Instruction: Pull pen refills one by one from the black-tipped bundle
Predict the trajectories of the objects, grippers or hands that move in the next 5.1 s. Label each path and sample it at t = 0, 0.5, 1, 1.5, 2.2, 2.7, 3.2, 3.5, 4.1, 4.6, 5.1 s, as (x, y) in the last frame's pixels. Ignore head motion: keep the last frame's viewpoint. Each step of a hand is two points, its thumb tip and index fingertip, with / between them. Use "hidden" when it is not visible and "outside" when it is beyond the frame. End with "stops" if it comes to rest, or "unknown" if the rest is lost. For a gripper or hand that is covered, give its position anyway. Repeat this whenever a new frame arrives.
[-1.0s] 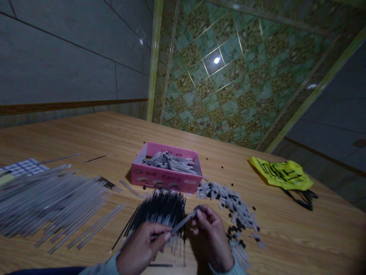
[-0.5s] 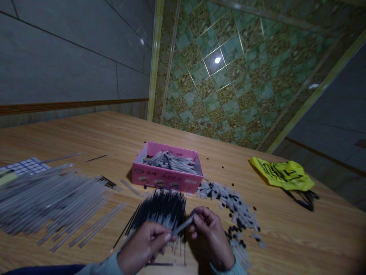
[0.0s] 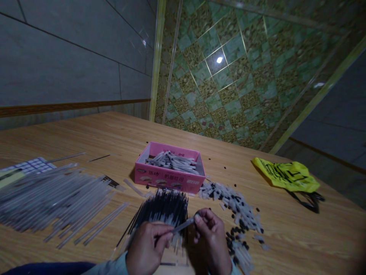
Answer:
translucent pen barrel: (183, 225) (181, 227) (181, 213) (184, 205) hidden hidden hidden hidden hidden hidden hidden
translucent pen barrel: (100, 223) (100, 223) hidden hidden (140, 198) (144, 212) (150, 213) (151, 216) (153, 212) stops
black-tipped pen refill: (166, 264) (166, 264) (166, 264) (166, 264) (166, 264) (166, 264) (166, 264) (166, 264) (166, 264) (158, 267) (162, 244)
handful of pen caps and tips: (207, 190) (207, 190) (207, 190) (207, 190) (207, 190) (204, 194) (195, 210) stops
left hand: (172, 233)/(176, 243) (166, 232)/(177, 230) (139, 204)/(142, 202) unknown
right hand: (195, 215)/(197, 222) (193, 215)/(196, 229) (201, 210)/(204, 224) (205, 208)/(205, 217) (208, 171)/(206, 171) (203, 198)/(203, 187) (205, 218)/(199, 203) (205, 233)/(202, 232) (185, 261)/(185, 255) (172, 263)/(167, 260) (166, 253)/(173, 255)

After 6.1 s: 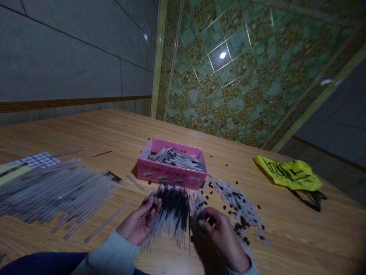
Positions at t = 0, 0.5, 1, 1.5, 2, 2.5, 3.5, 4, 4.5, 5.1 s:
translucent pen barrel: (153, 200) (155, 203) (160, 209) (161, 211) (162, 212) (161, 212) (161, 211) (163, 212) (162, 211) (167, 213)
left hand: (152, 203)/(154, 198) (154, 203)/(155, 200) (167, 207)/(161, 207) (168, 208)/(161, 208) (171, 210)/(162, 209) (171, 211)/(162, 210) (171, 211)/(162, 210) (171, 211)/(163, 211) (168, 206)/(169, 208) (169, 210)/(175, 211)
right hand: (202, 222)/(201, 223) (199, 240)/(194, 241) (182, 226)/(185, 224) (181, 229)/(182, 230) (182, 227)/(183, 232) (183, 227)/(183, 229) (183, 230)/(184, 228) (179, 232)/(182, 238) (203, 219)/(195, 212) (203, 215)/(195, 212)

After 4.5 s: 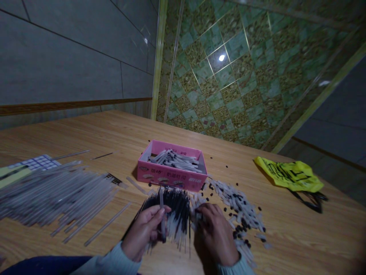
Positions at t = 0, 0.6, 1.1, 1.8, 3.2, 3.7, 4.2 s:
translucent pen barrel: (162, 213) (167, 215) (178, 222) (183, 222) (187, 204) (192, 189) hidden
translucent pen barrel: (108, 224) (108, 224) (108, 224) (108, 224) (123, 209) (140, 205) hidden
left hand: (168, 208)/(169, 210) (169, 212)/(175, 213) (173, 226)/(179, 220) (172, 224)/(175, 229) (119, 214)/(121, 205) (138, 197)/(141, 196) unknown
right hand: (203, 221)/(195, 214) (203, 217)/(196, 214) (203, 210)/(202, 209) (193, 220)/(193, 215) (207, 209)/(205, 226) (212, 194)/(208, 209) (203, 158)/(199, 169)

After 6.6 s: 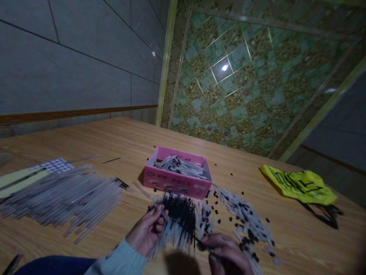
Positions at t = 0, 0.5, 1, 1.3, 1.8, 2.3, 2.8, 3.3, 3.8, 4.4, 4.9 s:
translucent pen barrel: (161, 210) (165, 214) (160, 209) (160, 209) (161, 211) (164, 215) stops
left hand: (162, 211)/(163, 207) (168, 213)/(167, 213) (160, 212)/(161, 207) (160, 213)/(162, 208) (161, 213)/(162, 209) (169, 213)/(166, 215) (173, 213)/(165, 214) (173, 213)/(165, 214) (171, 212)/(164, 214) (173, 213)/(165, 215) (174, 215)/(167, 215)

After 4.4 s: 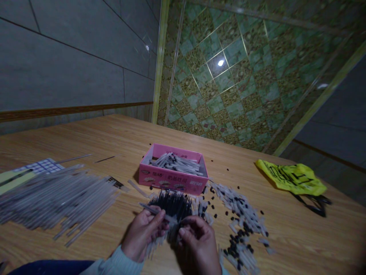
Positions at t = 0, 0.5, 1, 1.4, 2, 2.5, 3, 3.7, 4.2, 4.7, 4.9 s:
translucent pen barrel: (159, 213) (160, 215) (161, 217) (161, 217) (161, 217) (161, 216) (158, 212) (160, 214) (160, 211) (173, 216) (174, 216)
left hand: (168, 211)/(160, 212) (169, 213)/(162, 213) (171, 216)/(164, 219) (171, 217)/(164, 219) (170, 216)/(164, 217) (169, 214)/(163, 215) (166, 211)/(163, 210) (167, 212)/(165, 214) (165, 210)/(168, 206) (170, 217)/(173, 213) (170, 218)/(173, 213)
right hand: (180, 230)/(184, 225) (180, 231)/(181, 228) (183, 226)/(181, 235) (182, 227)/(181, 239) (183, 228)/(182, 238) (181, 231)/(180, 228) (200, 218)/(203, 218) (178, 232)/(177, 238) (196, 215)/(197, 223) (200, 215)/(201, 219) (198, 210)/(197, 212)

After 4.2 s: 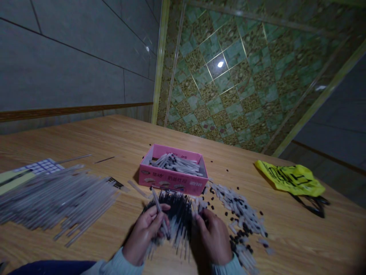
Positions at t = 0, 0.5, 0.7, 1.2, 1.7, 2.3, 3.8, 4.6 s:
translucent pen barrel: (160, 212) (173, 216) (174, 216) (179, 220) (181, 223) (182, 225) (178, 213) hidden
left hand: (165, 211)/(168, 207) (170, 217)/(173, 213) (170, 219)/(173, 214) (171, 220)/(175, 218) (174, 223)/(176, 229) (175, 224)/(175, 239) (130, 209)/(124, 196) (131, 213)/(130, 216)
right hand: (196, 215)/(197, 223) (199, 215)/(201, 220) (198, 211)/(197, 213) (200, 214)/(197, 208) (196, 218)/(193, 214) (194, 218)/(191, 225) (200, 212)/(199, 226) (211, 182)/(207, 181)

